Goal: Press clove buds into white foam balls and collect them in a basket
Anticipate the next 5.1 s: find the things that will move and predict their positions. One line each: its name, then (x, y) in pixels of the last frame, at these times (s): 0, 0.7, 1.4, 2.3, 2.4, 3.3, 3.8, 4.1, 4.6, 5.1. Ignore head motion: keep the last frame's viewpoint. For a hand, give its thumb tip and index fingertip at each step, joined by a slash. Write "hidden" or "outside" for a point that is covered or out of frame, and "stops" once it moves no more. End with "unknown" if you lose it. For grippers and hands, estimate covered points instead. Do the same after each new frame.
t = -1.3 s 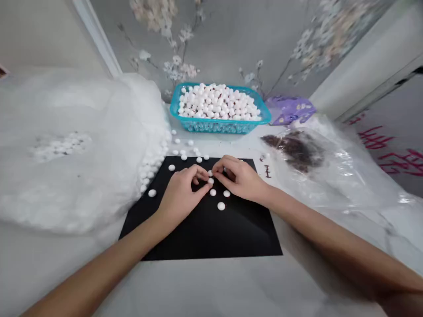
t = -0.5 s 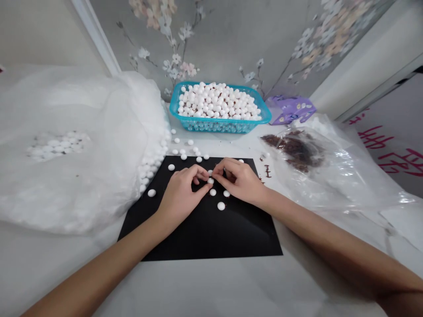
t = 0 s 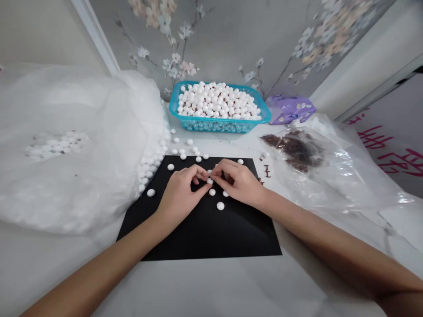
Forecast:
white foam ball: (151, 192) (151, 192) (151, 192) hidden hidden (229, 204) (237, 213) (239, 217) stops
left hand: (209, 184)/(208, 180) (209, 184)/(208, 180) (208, 183)/(208, 180) (147, 191)/(156, 201) (148, 193)/(154, 204) (231, 210)/(232, 202) (240, 221)/(240, 210) (242, 225)/(242, 212) (244, 225)/(243, 215) (243, 225)/(244, 216)
right hand: (214, 177)/(213, 180) (221, 181)/(213, 182) (217, 184)/(213, 187) (249, 190)/(239, 189) (250, 191)/(239, 189) (255, 208)/(251, 212) (250, 217)/(249, 222) (249, 218)/(248, 222) (246, 216)/(252, 215) (242, 217)/(249, 217)

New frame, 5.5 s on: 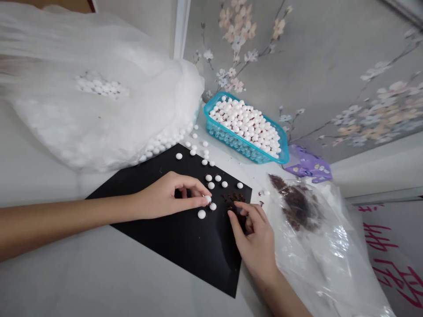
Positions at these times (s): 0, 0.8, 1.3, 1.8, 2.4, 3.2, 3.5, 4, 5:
white foam ball: (208, 200) (196, 189) (202, 185) stops
white foam ball: (179, 156) (179, 156) (183, 158) (218, 238) (216, 233) (216, 233) (206, 195) (191, 177) (191, 177)
left hand: (208, 203)/(211, 201) (197, 190)/(197, 185) (185, 160)/(184, 160) (219, 245)/(214, 241) (217, 240)/(214, 235) (220, 239)/(213, 236) (204, 200)/(203, 195) (193, 161)/(197, 153) (229, 240)/(226, 238)
right hand: (233, 213)/(235, 205) (230, 212)/(226, 213) (234, 220)/(229, 218) (234, 237)/(233, 236) (222, 243)/(225, 232) (220, 243)/(218, 235) (238, 215)/(240, 209) (239, 214)/(235, 213) (241, 236)/(235, 233)

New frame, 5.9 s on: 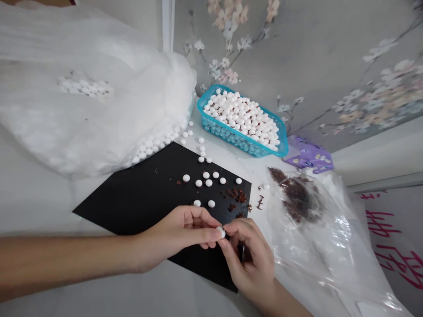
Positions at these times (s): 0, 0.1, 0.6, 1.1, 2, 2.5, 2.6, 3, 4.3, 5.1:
white foam ball: (221, 232) (220, 232) (218, 225) (199, 174) stops
white foam ball: (201, 159) (201, 159) (201, 159) (201, 159) (201, 164) (219, 223) (219, 225) (218, 226) (216, 237) (206, 198)
left hand: (225, 232)/(223, 232) (225, 232)/(223, 232) (221, 228)/(216, 226) (191, 171)/(200, 165) (204, 168)/(204, 165) (219, 227)/(222, 221) (221, 231)/(223, 225) (220, 234)/(222, 228) (216, 248)/(220, 241) (206, 202)/(208, 198)
right hand: (223, 239)/(223, 233) (224, 238)/(221, 232) (230, 232)/(236, 222) (236, 211)/(233, 208) (237, 216)/(233, 214) (233, 238)/(228, 237) (230, 240)/(226, 238) (228, 238)/(223, 240) (221, 240)/(225, 242) (230, 215)/(224, 213)

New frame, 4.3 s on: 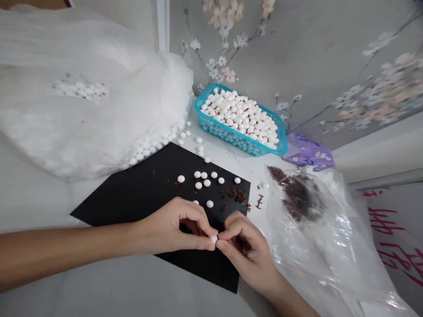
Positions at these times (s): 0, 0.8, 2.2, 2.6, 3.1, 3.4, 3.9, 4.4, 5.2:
white foam ball: (213, 239) (204, 199) hidden hidden hidden hidden hidden hidden hidden
white foam ball: hidden hidden (209, 209) (209, 219) (208, 216) (207, 213) (206, 215) (207, 215) (201, 200)
left hand: (214, 250)/(217, 243) (204, 203)/(206, 199) (211, 210)/(218, 207) (210, 218)/(214, 216) (209, 216)/(211, 217) (208, 213)/(209, 214) (208, 214)/(208, 212) (209, 215)/(209, 214) (198, 204)/(201, 197)
right hand: (219, 241)/(223, 243) (228, 216)/(222, 213) (213, 223)/(206, 222) (234, 211)/(228, 212) (218, 225)/(212, 216) (216, 224)/(213, 214) (214, 225)/(207, 217) (214, 222)/(211, 213) (209, 206)/(201, 199)

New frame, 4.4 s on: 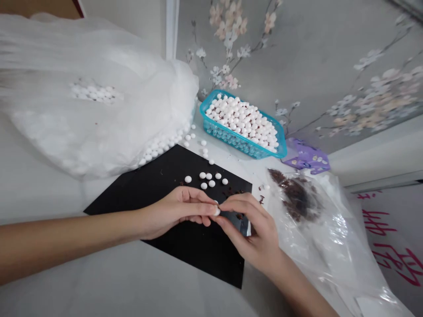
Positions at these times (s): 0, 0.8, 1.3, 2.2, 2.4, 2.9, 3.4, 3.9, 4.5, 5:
white foam ball: (217, 211) (208, 198) (212, 199) (213, 208) (210, 214) (212, 205) (208, 196) (215, 207) (214, 198) (214, 201)
left hand: (219, 211)/(218, 210) (206, 202)/(207, 196) (210, 206)/(217, 199) (212, 211)/(220, 210) (209, 216)/(217, 216) (211, 209)/(214, 204) (208, 198)/(209, 197) (216, 212)/(222, 206) (216, 200)/(216, 197) (217, 205)/(216, 202)
right hand: (223, 218)/(221, 209) (215, 205)/(209, 197) (220, 205)/(216, 199) (217, 214)/(215, 213) (215, 219)/(214, 223) (221, 210)/(219, 205) (268, 187)/(268, 186) (222, 215)/(214, 207) (229, 195)/(223, 191) (225, 198)/(219, 197)

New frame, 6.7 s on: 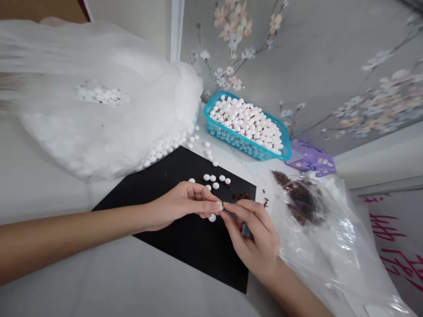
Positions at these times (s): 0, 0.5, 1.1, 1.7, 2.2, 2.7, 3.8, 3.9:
white foam ball: hidden hidden hidden (217, 206) (214, 194) stops
left hand: (222, 209)/(220, 210) (222, 207)/(222, 207) (214, 205)/(219, 195) (219, 203)/(223, 204) (216, 195)/(220, 193) (216, 195)/(218, 192) (216, 194)/(216, 196) (216, 196)/(216, 196)
right hand: (227, 213)/(223, 206) (226, 213)/(223, 207) (214, 160)/(213, 159) (222, 210)/(218, 205) (236, 190)/(234, 189) (234, 193)/(232, 196) (222, 195)/(221, 197) (222, 195)/(221, 195)

